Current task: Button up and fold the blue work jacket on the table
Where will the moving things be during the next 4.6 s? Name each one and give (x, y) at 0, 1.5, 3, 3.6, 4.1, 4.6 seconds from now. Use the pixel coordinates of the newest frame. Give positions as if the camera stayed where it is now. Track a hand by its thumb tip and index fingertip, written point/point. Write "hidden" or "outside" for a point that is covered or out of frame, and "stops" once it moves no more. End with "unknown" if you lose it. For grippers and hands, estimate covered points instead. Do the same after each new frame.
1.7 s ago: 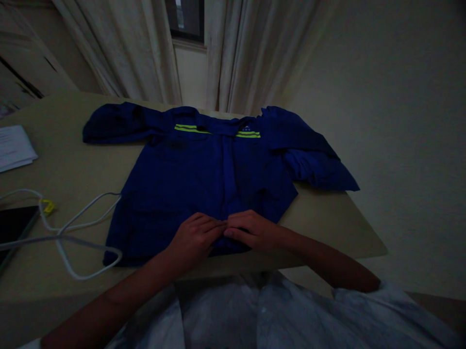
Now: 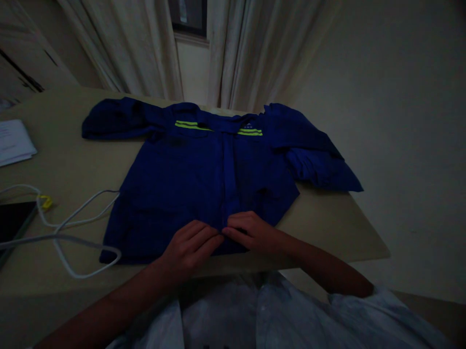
left hand: (218, 243)/(226, 241) (215, 237)/(220, 231) (215, 239)/(224, 236) (216, 247)/(222, 244) (218, 252)/(226, 249) (221, 268)/(231, 265)
right hand: (223, 234)/(236, 243) (235, 235)/(234, 228) (230, 232)/(223, 232) (224, 251)/(222, 238) (225, 242)/(233, 244) (221, 221)/(229, 221)

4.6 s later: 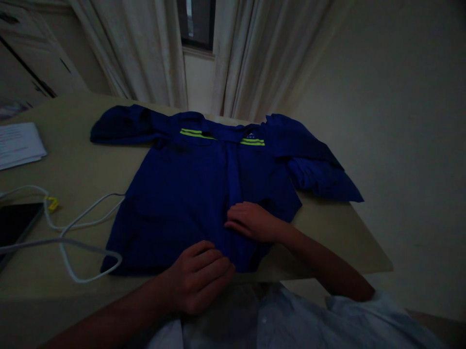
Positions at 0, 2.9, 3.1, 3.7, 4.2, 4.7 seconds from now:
left hand: (224, 276)/(234, 274) (187, 148)/(184, 136) (188, 149)/(186, 137) (187, 148)/(186, 139) (184, 146)/(181, 138) (181, 144)/(179, 136)

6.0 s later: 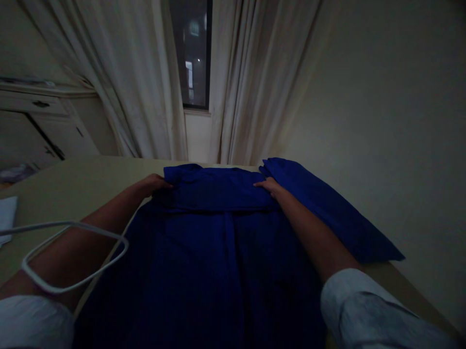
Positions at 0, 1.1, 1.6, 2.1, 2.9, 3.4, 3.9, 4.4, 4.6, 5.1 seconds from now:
blue work jacket with yellow stripes: (222, 242) (213, 258) (215, 260) (228, 298) (211, 195) (208, 200) (227, 262) (351, 205) (313, 189) (325, 197)
left hand: (176, 181)/(167, 182) (180, 348)/(188, 292) outside outside (156, 160)/(148, 153) (156, 187)/(156, 203) (173, 205)/(171, 208) (350, 291)/(327, 266) outside/(338, 326) outside
right hand: (253, 181)/(258, 178) (240, 323)/(233, 260) (346, 333)/(322, 297) (411, 340)/(372, 302) (264, 165)/(267, 157) (257, 192)/(264, 190) (319, 232)/(305, 208) (353, 121)/(374, 112) (304, 169)/(312, 164) (301, 233)/(298, 202)

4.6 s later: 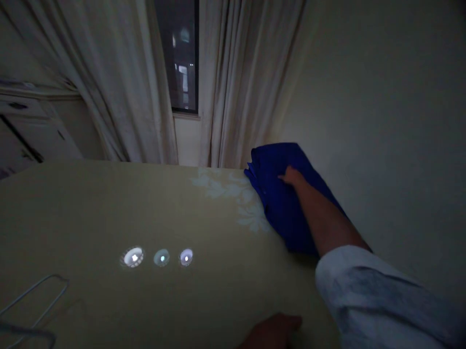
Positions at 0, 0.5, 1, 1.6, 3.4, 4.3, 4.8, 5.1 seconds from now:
blue work jacket with yellow stripes: (291, 189) (300, 197) (300, 194) (298, 195) (143, 176) (118, 186) (216, 293) (207, 290)
stack of folded blue clothes: (255, 181) (255, 181) (255, 181) (275, 213) (136, 203) (90, 211) stops
left hand: outside/(306, 318) outside outside outside (117, 206)/(133, 189) (169, 193)/(172, 186) (168, 207)/(162, 193) (159, 194)/(153, 188)
right hand: (283, 170)/(290, 166) (279, 232)/(277, 201) (319, 215)/(311, 202) (289, 228)/(294, 208) (187, 185)/(201, 187) (244, 207)/(239, 210) (272, 225)/(267, 214) (272, 226)/(267, 215)

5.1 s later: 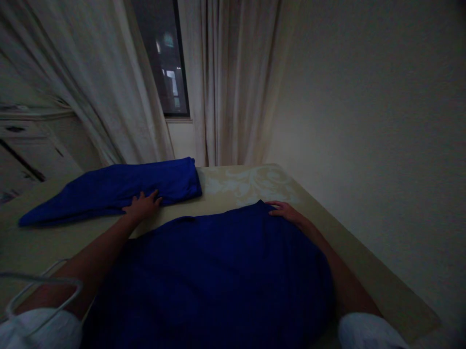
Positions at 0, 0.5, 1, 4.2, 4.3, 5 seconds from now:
blue work jacket with yellow stripes: (215, 276) (211, 277) (210, 267) (219, 268) (219, 268) (212, 259)
left hand: (161, 195)/(155, 191) (160, 202)/(155, 197) (150, 223)/(152, 221) (170, 202)/(163, 192) stops
right hand: (269, 213)/(264, 204) (267, 211)/(264, 205) (267, 195)/(265, 182) (365, 194)/(375, 188) (361, 192)/(370, 187) (229, 160)/(230, 158)

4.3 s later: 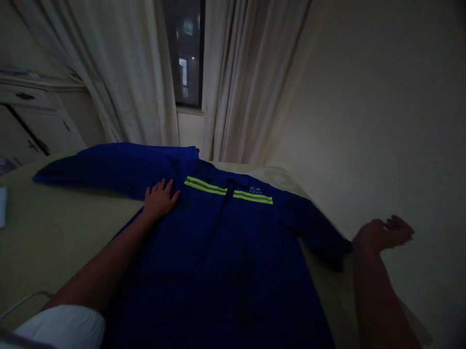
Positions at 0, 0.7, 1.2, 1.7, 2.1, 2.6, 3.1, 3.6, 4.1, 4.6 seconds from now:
blue work jacket with yellow stripes: (218, 262) (214, 253) (217, 257) (217, 261) (223, 258) (231, 250) (232, 249) (237, 257) (233, 258) (230, 261)
left hand: (178, 192)/(171, 181) (178, 191)/(173, 182) (177, 192)/(173, 183) (176, 194)/(182, 184) (232, 242)/(234, 219) (234, 221)/(241, 207) (248, 234)/(246, 215) (246, 233)/(246, 215) (247, 236)/(249, 220) unknown
right hand: (369, 206)/(379, 202) (239, 157)/(241, 156) (243, 178)/(246, 174) (245, 203)/(253, 194) (257, 203)/(264, 193) (226, 191)/(220, 183) (239, 223)/(237, 215) (264, 254)/(250, 243) (228, 184)/(228, 178) (231, 184)/(227, 179)

